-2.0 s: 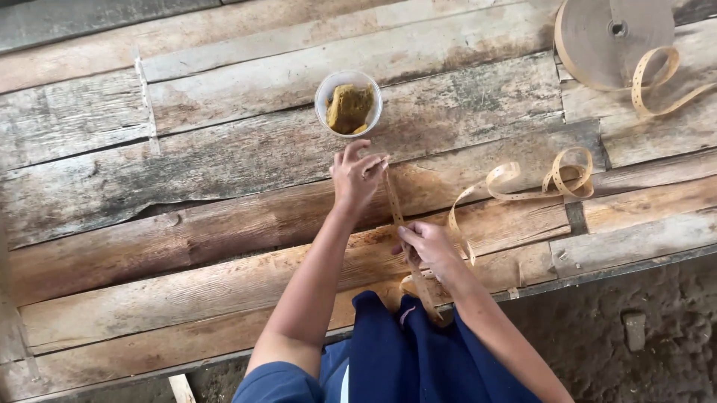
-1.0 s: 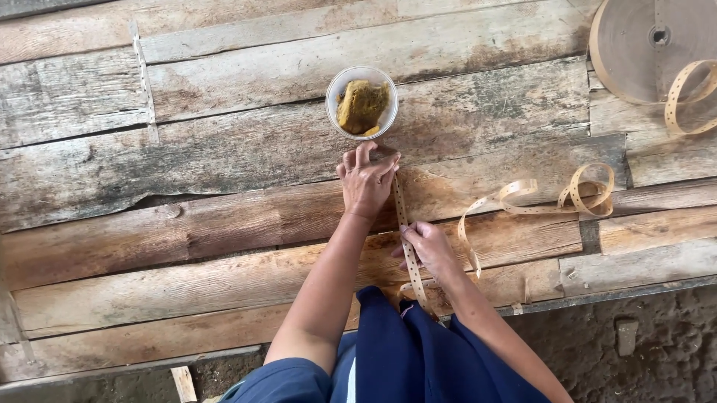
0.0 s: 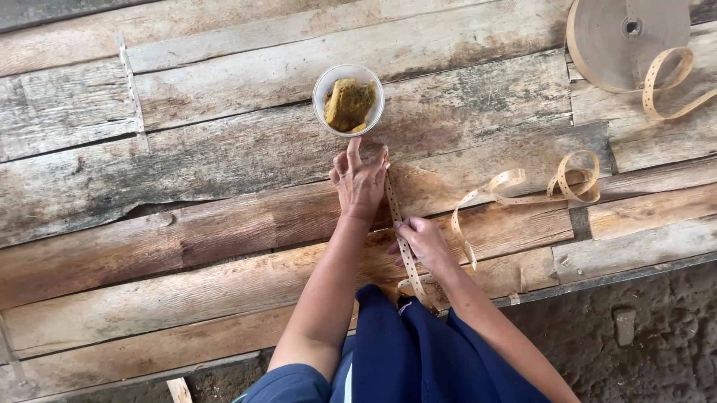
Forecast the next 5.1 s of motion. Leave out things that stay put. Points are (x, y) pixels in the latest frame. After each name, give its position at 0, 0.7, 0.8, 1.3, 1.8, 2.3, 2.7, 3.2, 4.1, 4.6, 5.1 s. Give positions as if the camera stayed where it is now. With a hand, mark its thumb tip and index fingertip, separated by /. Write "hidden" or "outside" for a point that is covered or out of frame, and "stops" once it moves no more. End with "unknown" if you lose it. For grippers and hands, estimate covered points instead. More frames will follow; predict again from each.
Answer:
perforated brown paper tape strip: (409, 263) (410, 261) (410, 264) (409, 258) (409, 263) (412, 266) (415, 273) (410, 272) (416, 273) (416, 276) (420, 282)
left hand: (385, 166)/(384, 151) (384, 167)/(353, 132) (388, 165)/(352, 129) (379, 148)/(356, 129) (389, 181)/(389, 163) (399, 187)/(390, 160) (402, 200)/(390, 161) (402, 202)/(398, 178) (408, 217)/(403, 189) (411, 229)/(405, 190) (415, 241)/(404, 189)
right hand: (392, 219)/(394, 230) (392, 221)/(393, 231) (392, 220)/(392, 231) (392, 220)/(392, 233) (396, 221)/(397, 233) (395, 222)/(397, 235) (401, 230)/(401, 244) (402, 233)/(403, 247) (403, 240)/(407, 254) (402, 242)/(407, 257) (409, 250)/(412, 263)

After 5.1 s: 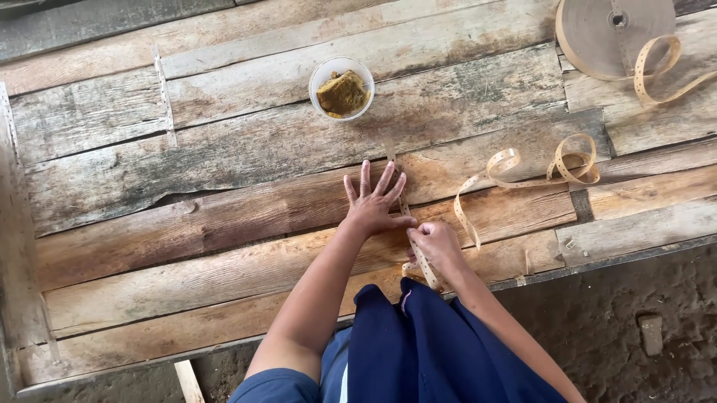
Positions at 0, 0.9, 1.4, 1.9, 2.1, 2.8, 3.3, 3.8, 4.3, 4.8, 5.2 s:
perforated brown paper tape strip: (422, 263) (466, 230) (418, 232) (416, 216) (417, 213) (478, 173) (473, 176) (452, 195) (460, 180) (342, 228) (280, 233)
left hand: (416, 224)/(404, 176) (407, 229)/(401, 175) (409, 232)/(381, 173) (409, 231)/(384, 172) (409, 231)/(384, 172) (409, 235)/(390, 173) (412, 228)/(392, 176) (434, 229)/(429, 197) (400, 276)/(395, 227) (352, 238)/(332, 184) (285, 244)/(280, 196)
right hand: (411, 233)/(414, 245) (404, 209)/(411, 215) (390, 175)/(420, 157) (385, 161)/(420, 140) (385, 168)/(417, 141) (406, 223)/(420, 187) (410, 245)/(427, 216) (449, 214)/(478, 197) (488, 162)/(503, 164) (334, 222)/(332, 215) (261, 220)/(280, 181)

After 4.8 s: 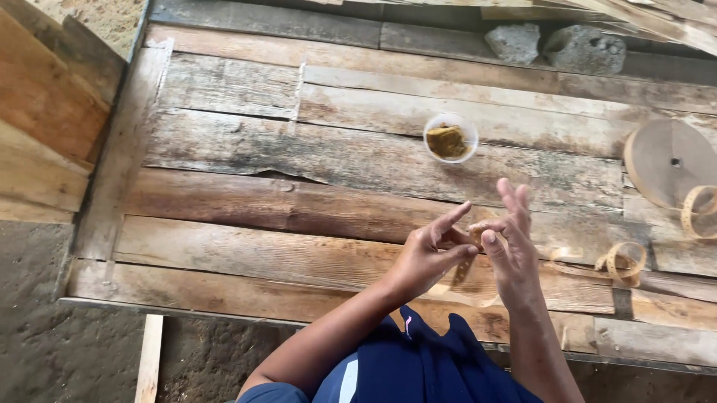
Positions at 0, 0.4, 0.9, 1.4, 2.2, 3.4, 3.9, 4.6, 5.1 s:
perforated brown paper tape strip: (476, 241) (403, 231) (392, 210) (450, 214) (401, 147) (395, 202) (375, 190) (364, 195) (321, 210)
clear plastic cup with yellow sponge: (450, 138) (450, 138) (450, 138) (449, 136) (394, 148) stops
left hand: (478, 253)/(472, 205) (405, 241)/(401, 202) (378, 208)/(387, 165) (425, 147)/(406, 123) (387, 191)/(395, 189) (379, 173)/(387, 183) (361, 199)/(372, 205) (341, 258)/(364, 220) (286, 204)/(285, 171)
right hand: (483, 231)/(471, 227) (405, 214)/(419, 189) (389, 216)/(385, 220) (444, 209)/(440, 213) (402, 145)/(400, 129) (388, 154)/(422, 140) (395, 141)/(427, 132) (364, 194)/(364, 195) (314, 193)/(316, 199)

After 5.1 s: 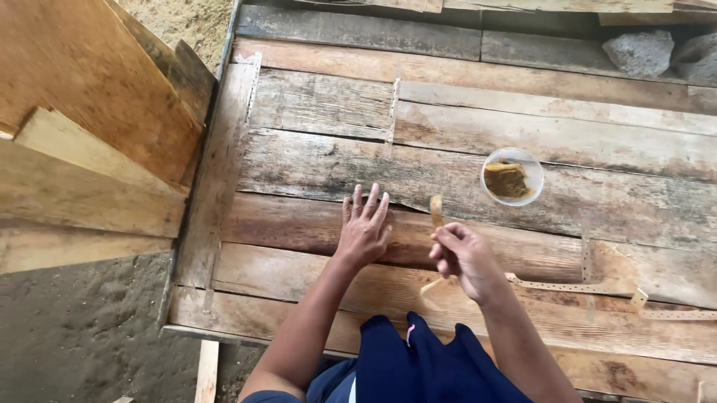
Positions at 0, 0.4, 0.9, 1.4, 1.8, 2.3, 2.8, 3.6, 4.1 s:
perforated brown paper tape strip: (446, 249) (405, 240) (402, 253) (412, 259) (414, 261) (414, 256) (469, 262) (457, 235) (470, 239)
left hand: (390, 233)/(390, 199) (391, 229)/(389, 187) (392, 227)/(401, 197) (386, 223)/(401, 197) (387, 224)/(401, 196) (388, 222)/(401, 196) (405, 221)/(401, 197) stops
right hand: (439, 230)/(438, 236) (400, 215)/(400, 223) (398, 213)/(398, 222) (398, 221)/(399, 223) (398, 223)/(402, 223) (400, 225)/(413, 224) (402, 225)/(407, 220) (398, 232)/(396, 234) (403, 211)/(424, 208)

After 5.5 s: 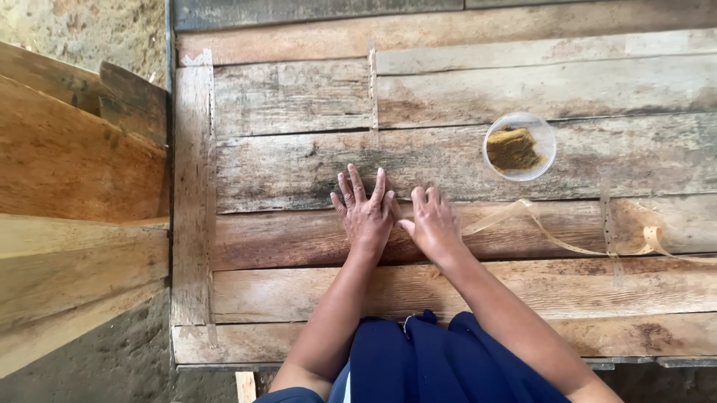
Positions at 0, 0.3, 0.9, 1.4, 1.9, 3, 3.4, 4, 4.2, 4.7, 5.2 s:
perforated brown paper tape strip: (482, 225) (497, 228) (452, 231) (470, 260) (497, 296) (527, 312) (459, 305) (407, 289) (407, 289) (415, 303) (412, 291)
left hand: (392, 195)/(381, 171) (391, 195)/(383, 169) (428, 231)/(430, 228) (461, 281)/(461, 256) (481, 308)/(481, 286) (451, 314)/(444, 264) (384, 282)/(379, 251) (379, 287)/(392, 260) (382, 284)/(394, 253) stops
right hand: (401, 224)/(417, 201) (444, 225)/(433, 196) (465, 251)/(462, 209) (483, 285)/(497, 238) (549, 275)/(538, 261) (515, 314)/(504, 309) (446, 296)/(439, 306) (390, 268)/(396, 279) (392, 269)/(393, 279) (394, 279)/(391, 276) (403, 294)/(406, 288)

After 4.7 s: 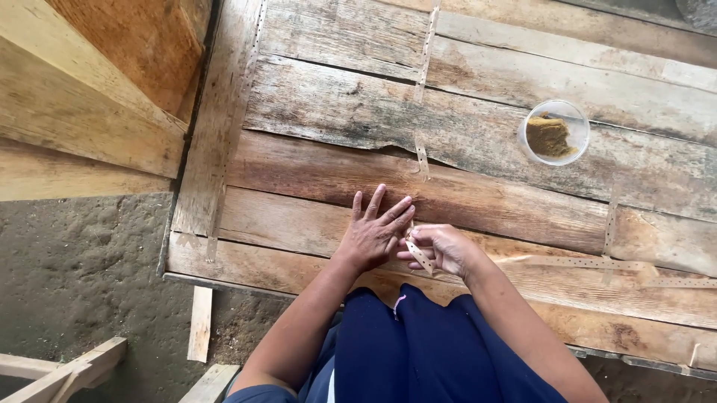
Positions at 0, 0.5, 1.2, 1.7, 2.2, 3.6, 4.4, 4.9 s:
perforated brown paper tape strip: (423, 260) (422, 249) (469, 289) (470, 284) (493, 284) (485, 227) (453, 207) (499, 206)
left hand: (393, 237)/(414, 209) (391, 237)/(413, 209) (414, 220)/(415, 206) (416, 232)/(416, 206) (415, 234)/(415, 207) (412, 237)/(414, 219) (446, 198)/(448, 198) (491, 194)/(496, 195)
right hand: (410, 233)/(405, 232) (412, 251)/(413, 247) (412, 271)/(419, 277) (407, 276)/(414, 274) (428, 268)/(437, 268) (426, 199)/(439, 195) (451, 220)/(475, 205) (506, 256)/(546, 222)

